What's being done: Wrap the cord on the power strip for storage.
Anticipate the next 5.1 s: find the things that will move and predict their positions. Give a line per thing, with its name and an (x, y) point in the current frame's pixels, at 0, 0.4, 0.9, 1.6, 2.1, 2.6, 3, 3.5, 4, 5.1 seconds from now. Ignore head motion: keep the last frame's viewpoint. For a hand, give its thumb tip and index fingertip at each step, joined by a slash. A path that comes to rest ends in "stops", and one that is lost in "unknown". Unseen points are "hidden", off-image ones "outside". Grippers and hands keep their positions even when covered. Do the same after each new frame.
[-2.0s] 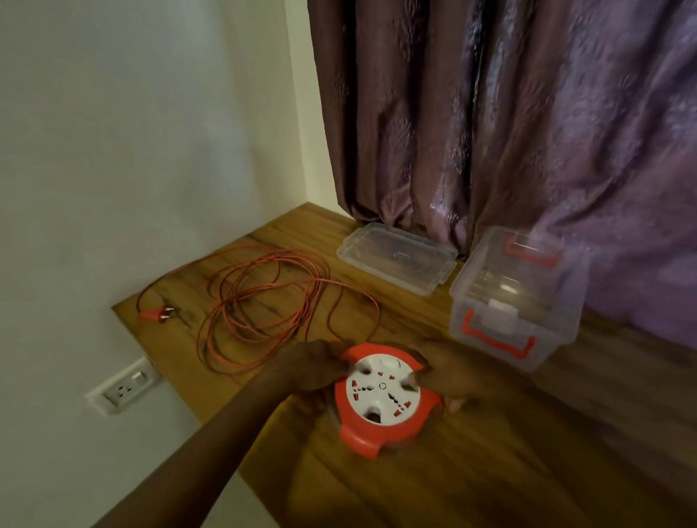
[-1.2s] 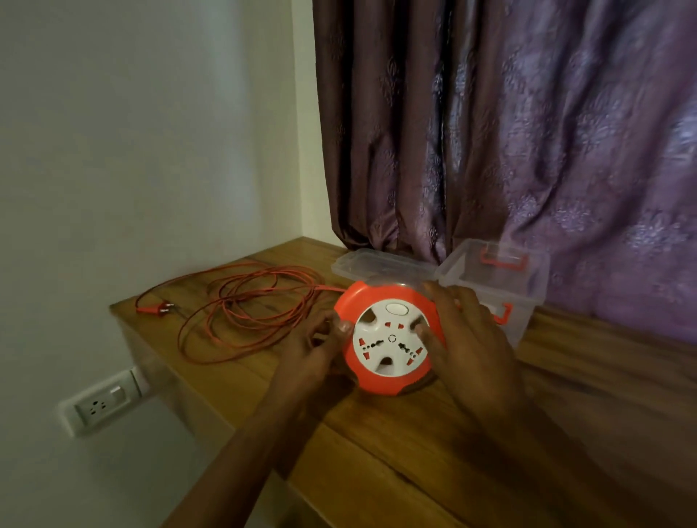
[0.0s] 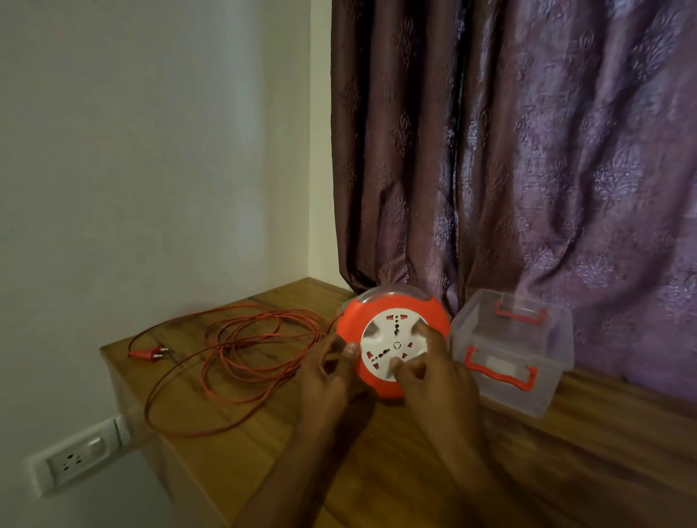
orange and white extension cord reel: (393, 342) (398, 350) (397, 350) (396, 353) (393, 353) (399, 358) (393, 354) (399, 358) stops
left hand: (355, 341)/(352, 329) (357, 346)/(357, 337) (356, 345)/(353, 332) (353, 347)/(351, 333) (353, 346)/(346, 331) (361, 350)/(360, 339) (354, 347)/(348, 335) (360, 351)/(354, 339) stops
right hand: (395, 358)/(416, 318) (389, 378)/(383, 326) (393, 361)/(418, 326) (386, 367)/(402, 321) (390, 381)/(386, 328) (383, 372)/(401, 328) (388, 377)/(392, 328) (384, 379)/(392, 328) (393, 391)/(383, 341) (398, 379)/(386, 336)

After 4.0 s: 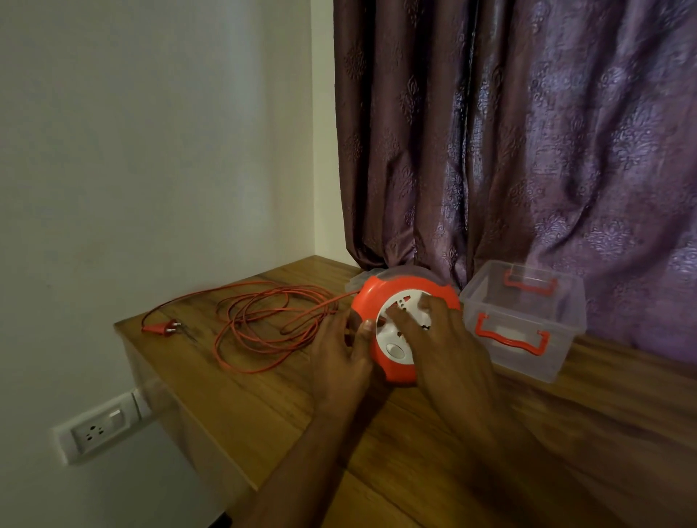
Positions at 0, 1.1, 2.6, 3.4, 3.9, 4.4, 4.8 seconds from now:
orange and white extension cord reel: (406, 324) (407, 327) (405, 326) (399, 322) (405, 326) (402, 325) (392, 308)
left hand: (369, 317)/(368, 314) (370, 317)/(366, 311) (363, 316)/(366, 320) (358, 316)/(361, 317) (363, 315)/(365, 313) (359, 314)/(362, 313) (351, 303)/(356, 303)
right hand: (404, 357)/(394, 309) (409, 345)/(397, 303) (401, 362)/(385, 316) (418, 348)/(402, 306) (403, 354)/(389, 306) (407, 324)/(413, 298) (403, 345)/(372, 303)

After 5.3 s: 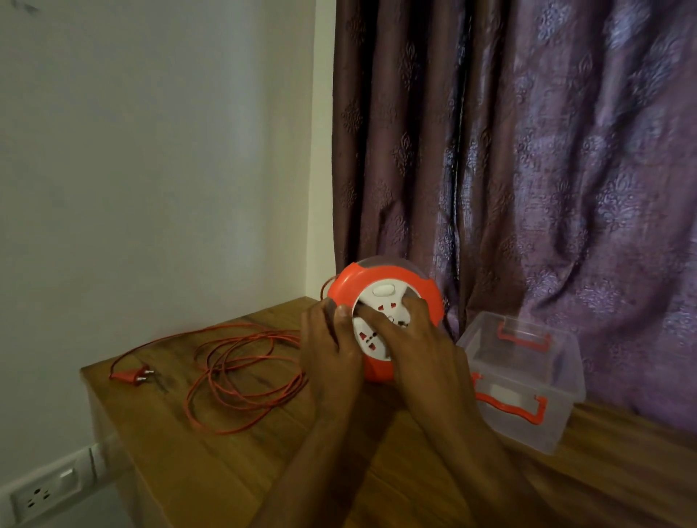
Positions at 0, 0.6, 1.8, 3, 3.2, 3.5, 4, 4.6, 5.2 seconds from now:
orange and white extension cord reel: (386, 316) (387, 337) (369, 334) (387, 348) (377, 342) stops
left hand: (340, 305)/(342, 306) (345, 331)/(349, 335) (324, 327)/(340, 333) (346, 332)/(363, 338) (336, 330)/(352, 341) (328, 331)/(345, 333) (328, 331)/(344, 329) (328, 326)/(342, 323) (330, 330)/(339, 322)
right hand: (368, 347)/(367, 298) (367, 346)/(391, 303) (389, 326)/(400, 291) (386, 330)/(411, 328) (392, 332)/(407, 314) (388, 353)/(366, 307) (365, 353)/(371, 304) (378, 346)/(365, 311) (365, 365)/(358, 326)

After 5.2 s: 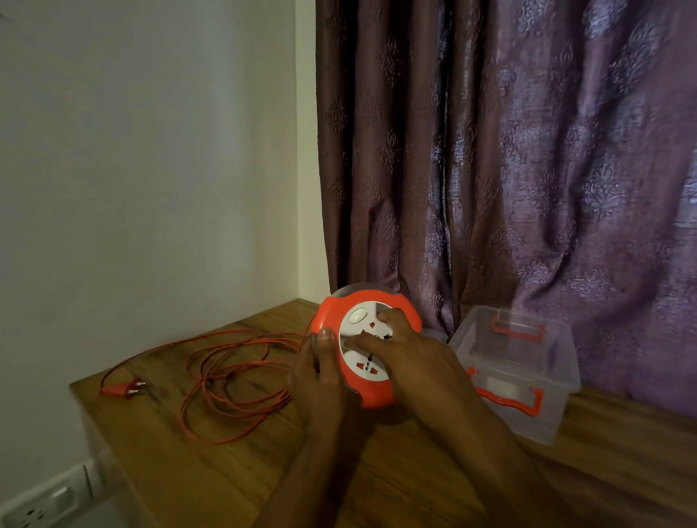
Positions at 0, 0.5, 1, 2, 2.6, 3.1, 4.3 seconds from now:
left hand: (323, 332)/(332, 324) (326, 336)/(343, 337) (332, 334)/(348, 331) (323, 330)/(336, 326) (329, 331)/(345, 332) (319, 331)/(340, 331) (315, 331)/(333, 329)
right hand: (360, 366)/(352, 327) (366, 362)/(361, 312) (360, 347)/(381, 308) (365, 368)/(351, 331) (368, 339)/(387, 310) (364, 369)/(346, 339) (382, 345)/(365, 313)

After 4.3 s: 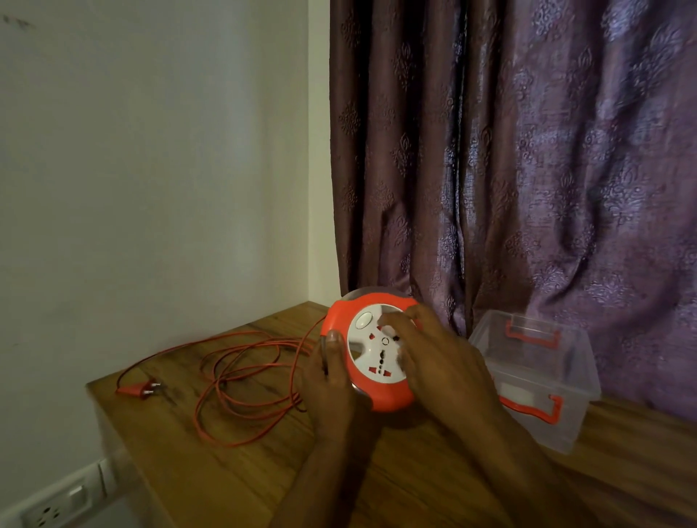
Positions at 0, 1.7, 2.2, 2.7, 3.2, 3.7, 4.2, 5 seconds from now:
orange and white extension cord reel: (377, 346) (388, 356) (392, 356) (388, 356) (394, 361) (396, 362) (393, 358) (390, 358)
left hand: (330, 335)/(348, 333) (430, 413)/(376, 358) unknown
right hand: (398, 350)/(380, 317) (379, 382)/(364, 343) (373, 365)/(392, 307) (390, 369)/(369, 337) (389, 387)/(368, 347) (375, 362)/(397, 314) (402, 371)/(375, 347) (385, 366)/(378, 319)

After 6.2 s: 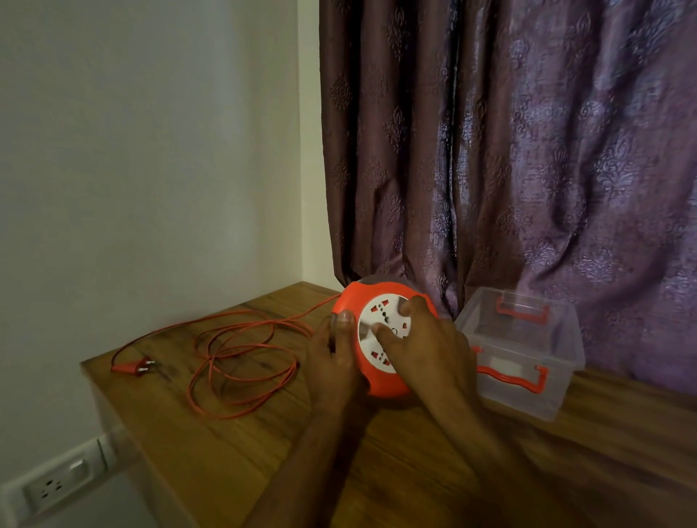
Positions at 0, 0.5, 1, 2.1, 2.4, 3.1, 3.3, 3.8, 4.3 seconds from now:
right hand: (380, 321)/(401, 301) (399, 346)/(358, 311) (365, 339)/(378, 288) (374, 344)/(371, 291) (366, 329)/(395, 290) (408, 357)/(369, 299) (403, 356)/(367, 308) (398, 359)/(359, 320) (358, 338)/(374, 291)

